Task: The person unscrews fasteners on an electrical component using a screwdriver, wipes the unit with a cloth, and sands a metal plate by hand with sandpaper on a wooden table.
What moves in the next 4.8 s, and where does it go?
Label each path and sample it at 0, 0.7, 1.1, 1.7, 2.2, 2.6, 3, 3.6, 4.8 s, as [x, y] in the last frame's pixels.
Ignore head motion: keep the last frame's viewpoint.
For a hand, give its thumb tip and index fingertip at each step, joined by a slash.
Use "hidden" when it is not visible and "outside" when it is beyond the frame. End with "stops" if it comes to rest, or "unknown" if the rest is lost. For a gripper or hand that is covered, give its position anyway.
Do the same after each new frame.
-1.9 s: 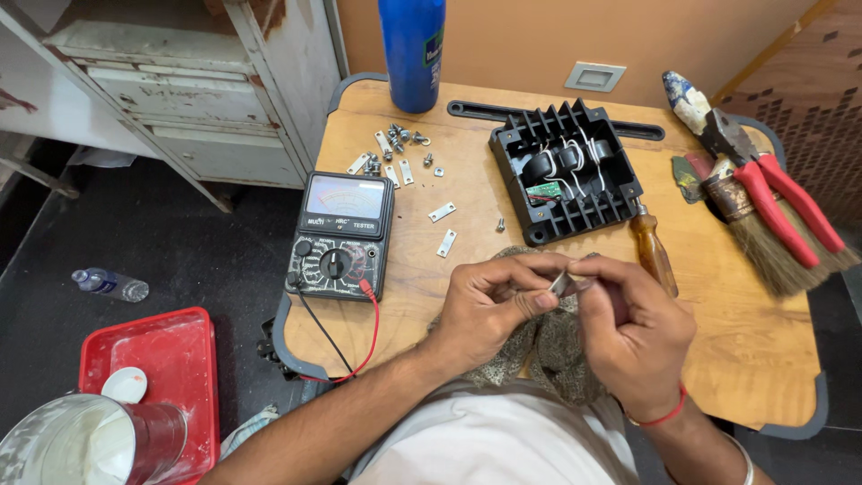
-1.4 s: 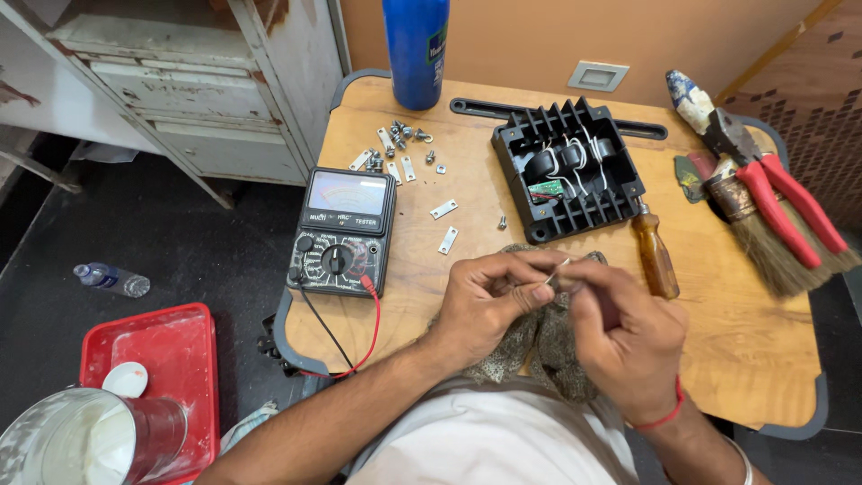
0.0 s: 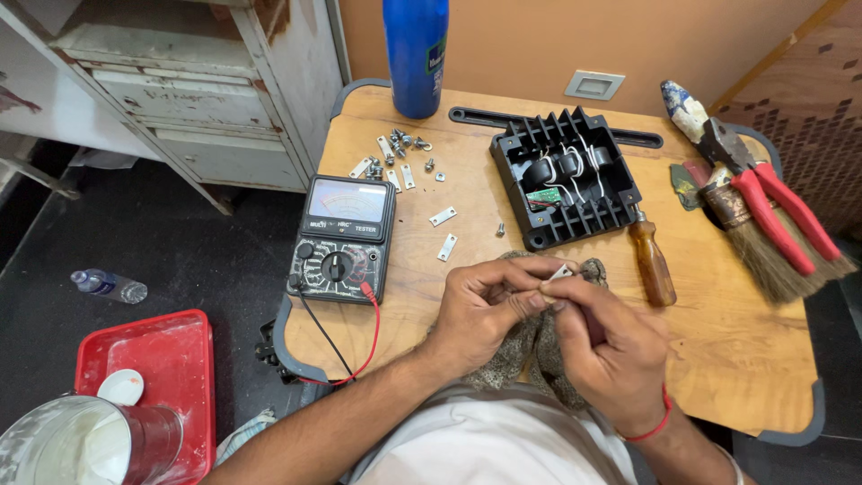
dark red sandpaper piece: [591, 323] [605, 310] [606, 311] [608, 312] [607, 310] [594, 321] [594, 327] [607, 319] [609, 324]

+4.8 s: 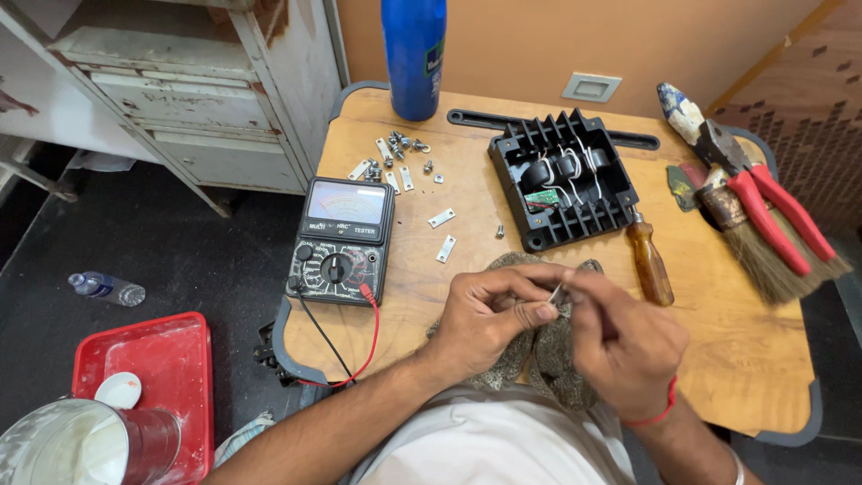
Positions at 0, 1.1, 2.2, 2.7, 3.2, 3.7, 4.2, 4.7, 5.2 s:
small metal plate with holes: [555, 292] [552, 289] [557, 277] [556, 280] [559, 284] [558, 291] [560, 291] [578, 298] [576, 292]
dark red sandpaper piece: [606, 323] [602, 314] [625, 320] [605, 310] [607, 321] [600, 332] [602, 328] [615, 331] [621, 308]
left hand: [549, 309]/[553, 302] [546, 301]/[546, 299] [545, 293]/[541, 278] [545, 305]/[546, 288] [546, 303]/[546, 292] [545, 299]/[543, 291] [542, 303]/[546, 294] [545, 316]/[553, 306] [558, 302]/[564, 296]
right hand: [579, 289]/[574, 271] [575, 284]/[570, 267] [623, 287]/[609, 265] [587, 280]/[593, 275] [585, 291]/[589, 286] [580, 295]/[583, 292] [583, 294]/[583, 293] [607, 287]/[586, 290] [597, 280]/[588, 280]

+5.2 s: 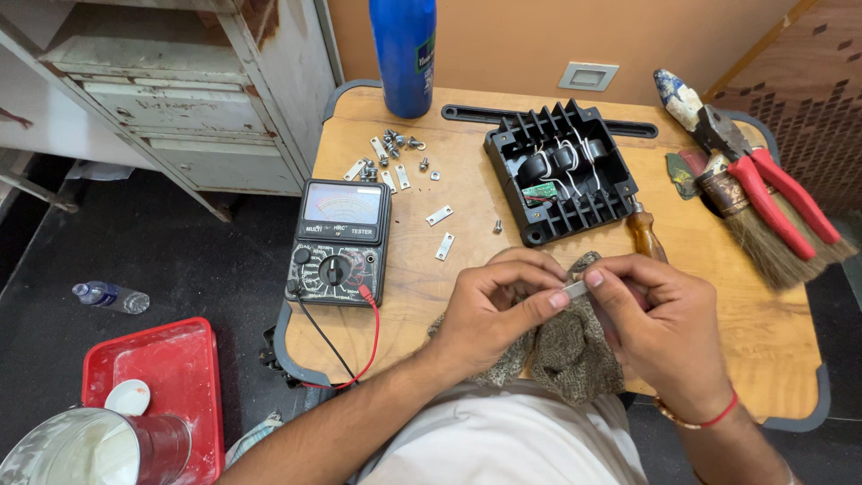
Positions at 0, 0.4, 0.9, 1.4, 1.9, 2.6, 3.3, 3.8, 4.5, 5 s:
small metal plate with holes: [574, 290] [563, 275] [550, 274] [560, 279] [560, 285] [555, 293] [565, 282] [549, 293] [553, 289] [554, 288]
dark red sandpaper piece: [620, 304] [626, 295] [616, 293] [601, 315] [587, 333] [601, 304] [588, 324] [593, 316] [600, 303] [599, 306]
left hand: [556, 299]/[563, 294] [543, 284]/[545, 291] [526, 276]/[527, 284] [546, 299]/[543, 294] stops
right hand: [595, 277]/[586, 277] [583, 276]/[593, 265] [579, 275]/[595, 252] [575, 289]/[579, 287] [565, 296]/[575, 298] [569, 288]/[578, 290] [560, 295]/[570, 293] [560, 293]/[571, 294] [570, 286]/[582, 289] [571, 287]/[582, 292]

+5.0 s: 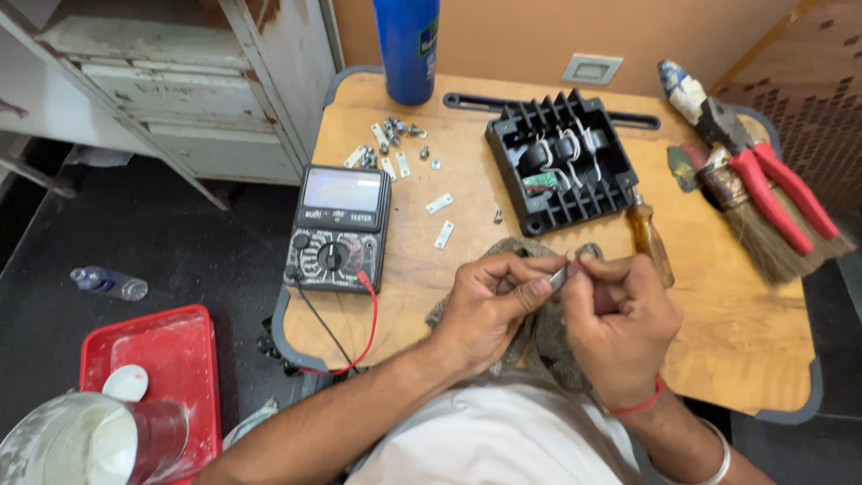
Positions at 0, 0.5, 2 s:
dark red sandpaper piece: [602, 296] [605, 298] [588, 310]

